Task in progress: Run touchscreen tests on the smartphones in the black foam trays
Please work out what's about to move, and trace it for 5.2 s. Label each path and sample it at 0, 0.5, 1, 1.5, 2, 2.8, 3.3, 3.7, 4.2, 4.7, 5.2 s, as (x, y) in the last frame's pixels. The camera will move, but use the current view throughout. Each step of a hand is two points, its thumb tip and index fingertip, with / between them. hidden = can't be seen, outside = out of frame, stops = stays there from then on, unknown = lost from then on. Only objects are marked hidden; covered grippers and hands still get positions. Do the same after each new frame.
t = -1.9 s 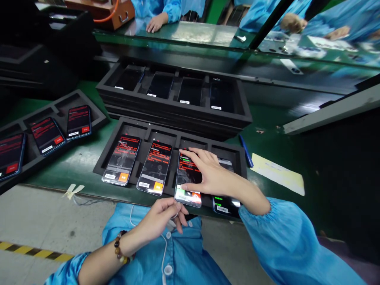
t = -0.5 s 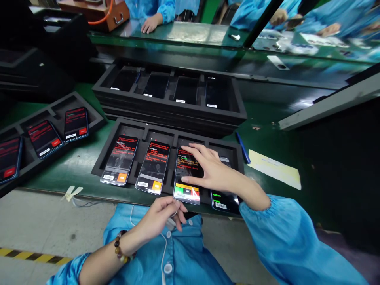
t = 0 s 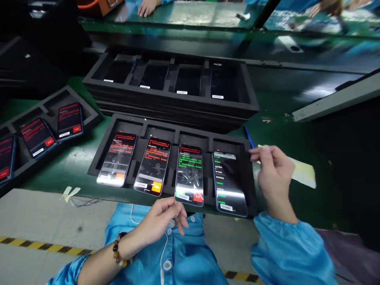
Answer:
white earphone cable: (166, 244) (177, 231) (174, 233) (169, 241) (168, 243) (159, 264) (139, 248) (135, 245) (140, 246) (137, 247) (138, 239)
left hand: (187, 201)/(185, 219) (187, 200)/(187, 222) (188, 200)/(187, 219) (188, 202)/(183, 217) (190, 205)/(186, 219) (175, 204)/(172, 225) (137, 198)/(146, 196) (132, 200)/(137, 209) (133, 198)/(143, 197) (137, 191)/(149, 198) (146, 195)/(148, 206)
right hand: (257, 145)/(249, 153) (261, 148)/(254, 163) (202, 222)/(192, 214) (190, 224)/(174, 197) (190, 221)/(176, 196) (197, 212)/(185, 192) (161, 150)/(159, 141) (162, 148)/(162, 142) (162, 145)/(162, 140) (160, 143)/(158, 140) (167, 194)/(152, 182)

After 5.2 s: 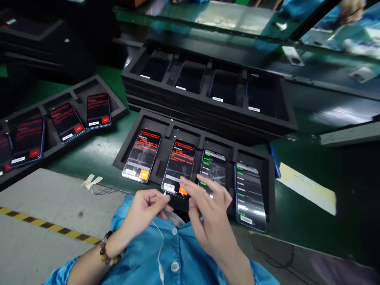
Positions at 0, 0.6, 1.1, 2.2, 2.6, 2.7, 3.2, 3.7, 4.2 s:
white earphone cable: (162, 238) (160, 237) (157, 234) (155, 236) (156, 234) (153, 236) (153, 235) (153, 237) (153, 242)
left hand: (174, 197)/(169, 207) (172, 194)/(171, 204) (171, 193)/(174, 202) (173, 196)/(176, 204) (173, 196)/(177, 206) (174, 196)/(178, 205) (173, 196)/(176, 203) (174, 196)/(178, 204) (169, 191)/(161, 209)
right hand: (194, 199)/(179, 185) (196, 187)/(185, 171) (191, 147)/(184, 139) (192, 200)/(182, 192) (182, 197)/(169, 189) (182, 197)/(169, 191) (181, 200)/(165, 189) (197, 196)/(185, 186) (193, 195)/(182, 185)

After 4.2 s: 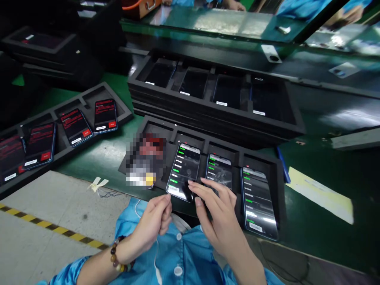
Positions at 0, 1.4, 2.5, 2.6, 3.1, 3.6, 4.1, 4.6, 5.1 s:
white earphone cable: (157, 247) (148, 239) (142, 229) (142, 228) (150, 223) stops
left hand: (175, 194)/(167, 213) (126, 183)/(136, 182) (129, 185)/(135, 193) (128, 182)/(133, 192) (131, 158)/(137, 150) (139, 156)/(142, 148) (141, 159)/(141, 145) (145, 167)/(143, 145) (143, 166)/(143, 145)
right hand: (199, 200)/(188, 189) (158, 143)/(157, 138) (155, 184)/(139, 175) (157, 191)/(139, 181) (178, 224)/(168, 220) (195, 220)/(193, 221) (190, 216)/(194, 220) (189, 215)/(193, 224) (184, 213)/(198, 223)

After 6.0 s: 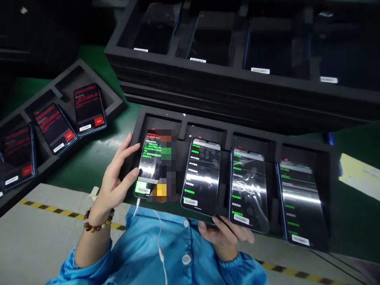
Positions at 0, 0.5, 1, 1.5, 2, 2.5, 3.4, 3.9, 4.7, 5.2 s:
white earphone cable: (159, 220) (159, 220) (159, 220) (159, 220) (161, 220) (168, 229) (168, 227) (177, 246) (164, 251) (154, 257)
left hand: (139, 170)/(139, 146) (140, 172)/(139, 146) (143, 178)/(139, 147) (144, 183)/(141, 149) (136, 204)/(134, 211) (147, 203)/(140, 215) (132, 183)/(142, 185) (132, 181)/(141, 187) (140, 208)/(146, 200) (139, 208)/(147, 197)
right hand: (199, 218)/(213, 223) (201, 218)/(214, 222) (196, 216)/(217, 220) (198, 217)/(211, 221) (202, 215)/(211, 220) (234, 278)/(226, 280) (234, 215)/(221, 192) (347, 246)/(321, 214) (193, 149)/(183, 138) (152, 133)/(150, 129)

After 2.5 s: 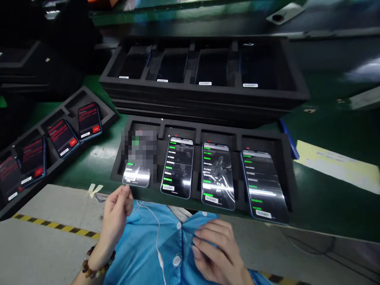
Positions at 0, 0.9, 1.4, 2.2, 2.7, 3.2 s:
white earphone cable: (158, 222) (152, 217) (162, 229) (144, 238) (132, 242) (120, 246)
left hand: (132, 184)/(129, 200) (121, 171)/(129, 173) (120, 167)/(127, 174) (126, 189)/(135, 189) (126, 190)/(136, 187) (121, 185)/(141, 191)
right hand: (200, 241)/(194, 244) (196, 189)/(185, 171) (284, 207)/(270, 187) (167, 143)/(163, 137) (138, 135)/(138, 132) (134, 134)/(137, 136)

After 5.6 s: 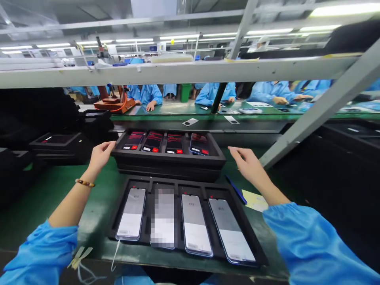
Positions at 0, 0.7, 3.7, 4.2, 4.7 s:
black foam tray of dark-screen phones: hidden hidden hidden outside (44, 235)
left hand: (119, 141)/(117, 143) (114, 166)/(120, 163) unknown
right hand: (228, 151)/(224, 154) (255, 225)/(243, 213) unknown

